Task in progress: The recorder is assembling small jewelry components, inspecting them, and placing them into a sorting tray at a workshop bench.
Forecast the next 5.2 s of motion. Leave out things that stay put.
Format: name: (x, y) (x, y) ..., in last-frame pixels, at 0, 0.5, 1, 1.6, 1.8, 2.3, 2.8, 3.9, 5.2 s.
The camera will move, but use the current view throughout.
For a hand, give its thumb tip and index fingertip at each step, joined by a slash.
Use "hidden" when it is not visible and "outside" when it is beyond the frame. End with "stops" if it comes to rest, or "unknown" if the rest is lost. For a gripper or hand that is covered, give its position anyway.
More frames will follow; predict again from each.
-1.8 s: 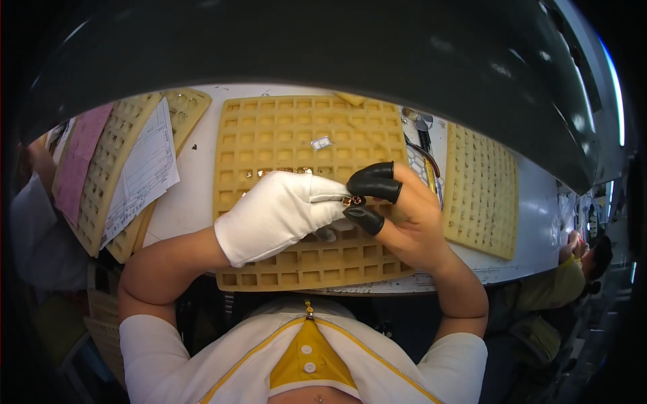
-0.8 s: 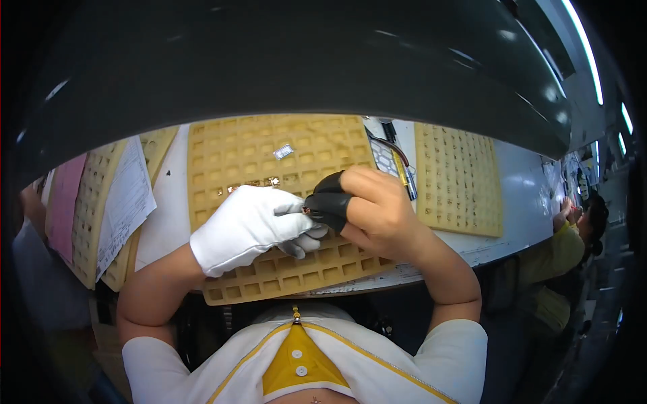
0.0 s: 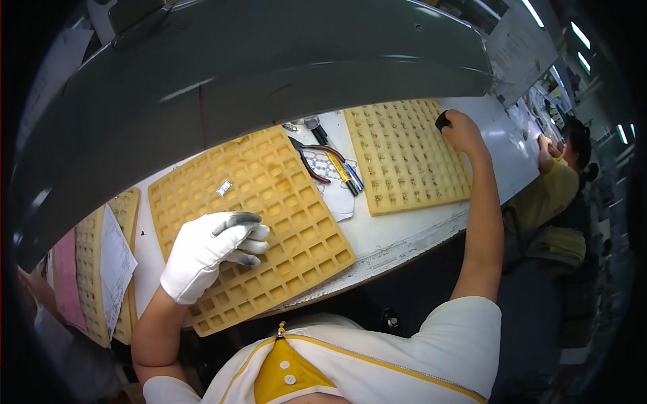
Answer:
left hand: (243, 223)/(255, 220) (241, 219)/(252, 216) (183, 170)/(205, 159) (168, 163)/(189, 153) (169, 162)/(190, 152) (172, 161)/(194, 151) (176, 159)/(197, 150) (183, 159)/(202, 150) (161, 158)/(184, 145)
right hand: (444, 128)/(447, 122) (439, 130)/(440, 128) (408, 129)/(409, 126) (246, 250)/(246, 245) (244, 249)/(246, 244) (243, 251)/(243, 246) (244, 255)/(243, 250) (253, 263)/(240, 256) (251, 241)/(240, 230)

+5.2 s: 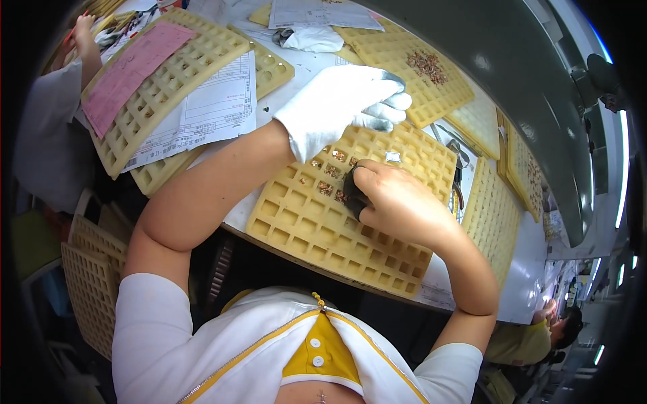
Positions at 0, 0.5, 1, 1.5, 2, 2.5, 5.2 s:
left hand: (390, 83)/(398, 91) (405, 197)/(410, 190) (407, 193)/(402, 204) (409, 198)/(402, 202) (405, 202)/(398, 204) (406, 157)/(404, 161) (411, 208)/(405, 214)
right hand: (371, 206)/(369, 190) (413, 198)/(420, 190) (416, 202)/(413, 187) (422, 205)/(415, 188) (403, 213)/(404, 189) (418, 196)/(415, 177) (412, 218)/(414, 198)

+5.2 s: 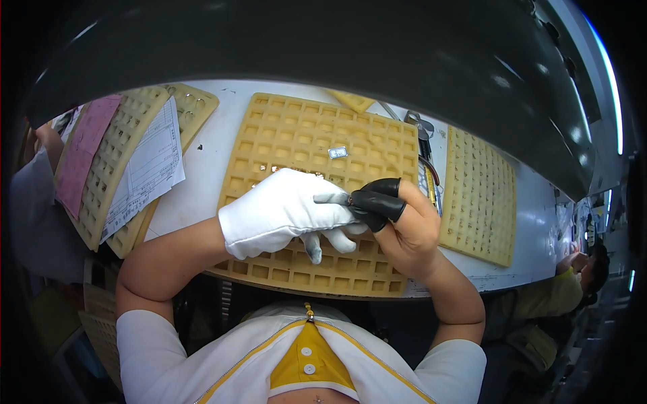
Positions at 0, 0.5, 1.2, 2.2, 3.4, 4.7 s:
small rose-gold jewelry piece: (351, 199) (354, 201) (358, 193) (434, 178) hidden hidden
left hand: (355, 210)/(359, 214) (351, 210)/(353, 209) (355, 221)/(356, 220) (331, 185)/(335, 187) (285, 114)/(286, 113) (328, 393)/(374, 335)
right hand: (369, 215)/(360, 196) (366, 212)/(371, 195) (366, 206)/(361, 196) (446, 197)/(446, 192) (506, 195)/(506, 193) (386, 304)/(397, 306)

